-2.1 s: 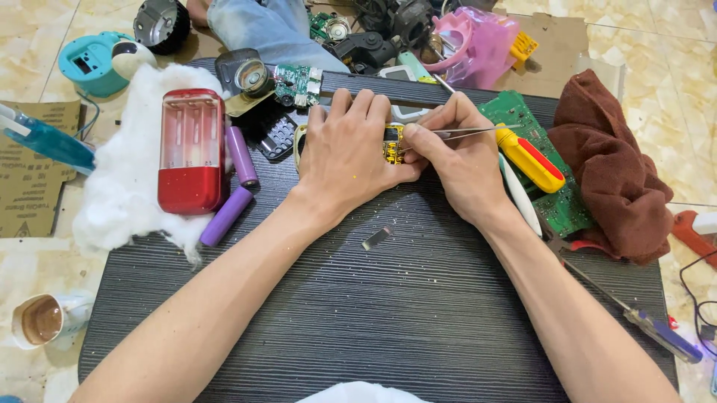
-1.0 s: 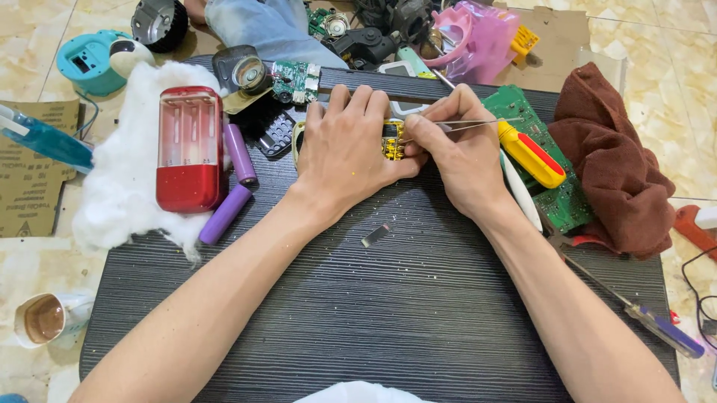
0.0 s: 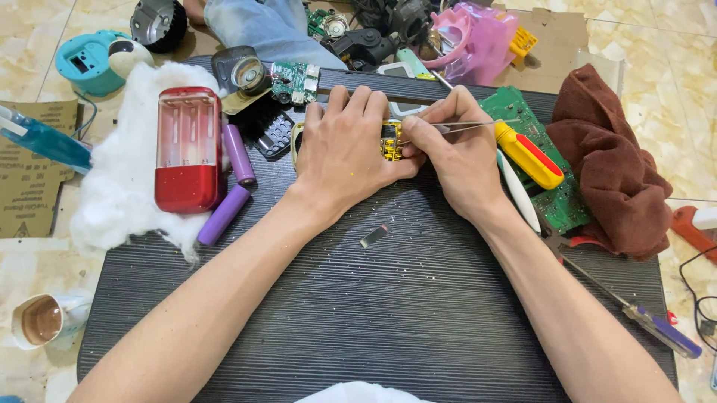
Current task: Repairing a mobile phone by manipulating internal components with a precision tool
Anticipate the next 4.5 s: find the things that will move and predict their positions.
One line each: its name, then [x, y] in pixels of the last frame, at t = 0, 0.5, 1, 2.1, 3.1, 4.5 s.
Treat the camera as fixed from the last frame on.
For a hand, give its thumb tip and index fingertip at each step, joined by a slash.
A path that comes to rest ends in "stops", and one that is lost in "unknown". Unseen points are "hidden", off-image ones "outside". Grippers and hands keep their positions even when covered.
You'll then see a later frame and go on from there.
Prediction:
gold phone housing with keypad: [389, 142] [387, 143] [387, 143] [397, 128] [353, 82] [352, 91]
metal tweezers: [456, 128] [451, 130] [453, 129] [478, 128] [466, 144] [454, 153]
left hand: [411, 158]/[378, 118] [409, 157]/[377, 117] [409, 159]/[377, 117] [414, 131]/[397, 103] [335, 58]/[350, 40] [299, 64]/[373, 52]
right hand: [408, 124]/[430, 127] [405, 127]/[425, 130] [407, 125]/[428, 129] [427, 123]/[443, 109] [410, 143]/[436, 138] [404, 138]/[425, 143]

